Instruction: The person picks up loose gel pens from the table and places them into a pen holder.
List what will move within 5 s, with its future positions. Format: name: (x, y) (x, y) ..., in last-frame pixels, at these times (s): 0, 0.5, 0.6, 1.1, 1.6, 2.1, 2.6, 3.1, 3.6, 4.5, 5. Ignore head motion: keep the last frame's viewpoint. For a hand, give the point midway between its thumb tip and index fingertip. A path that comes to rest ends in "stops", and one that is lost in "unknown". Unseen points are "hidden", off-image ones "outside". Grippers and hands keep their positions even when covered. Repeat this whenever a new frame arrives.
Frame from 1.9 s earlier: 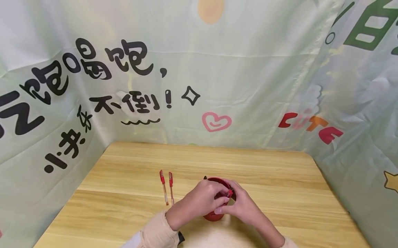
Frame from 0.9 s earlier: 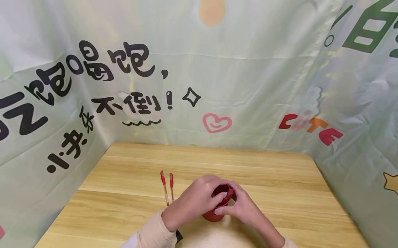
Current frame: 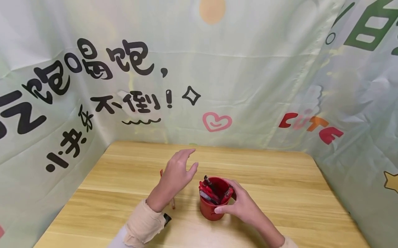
red gel pen: (162, 173) (162, 173) (162, 173) (162, 173) (165, 189) (165, 188) (160, 192) (163, 174) (165, 172) (169, 160) (178, 156)
left hand: (200, 157) (183, 158) (179, 160) (168, 167) (165, 176) (164, 179) (163, 177) (162, 177) (163, 178) (174, 159) (185, 153)

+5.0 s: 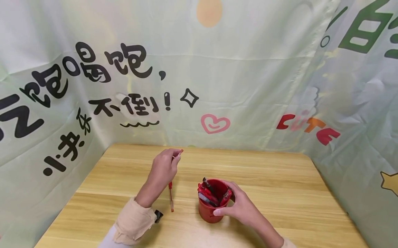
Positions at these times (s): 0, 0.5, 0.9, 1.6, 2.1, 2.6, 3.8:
red gel pen: (176, 156) (189, 154) (197, 160) (210, 179) (220, 193) (225, 192) (225, 191)
left hand: (183, 155) (196, 155) (207, 161) (224, 179) (229, 188) (230, 195) (228, 195)

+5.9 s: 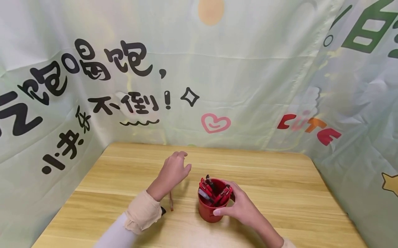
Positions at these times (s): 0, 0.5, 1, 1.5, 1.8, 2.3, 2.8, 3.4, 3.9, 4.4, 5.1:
red gel pen: (171, 198) (171, 198) (171, 192) (170, 193) (171, 188) (174, 181) (177, 173) (181, 163) (183, 169) (191, 166) (212, 184)
left hand: (192, 161) (177, 172) (172, 179) (172, 179) (172, 177) (174, 180) (176, 178) (187, 163) (194, 155) (197, 153) (218, 173)

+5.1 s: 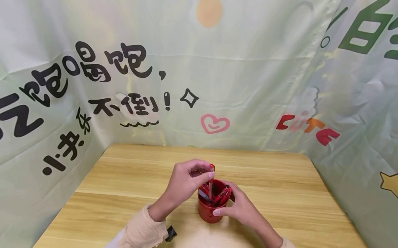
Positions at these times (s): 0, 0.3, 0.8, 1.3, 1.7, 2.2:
red gel pen: (211, 183) (218, 191) (224, 192) stops
left hand: (218, 173) (226, 185) (229, 193) (228, 197) (227, 196) (225, 190)

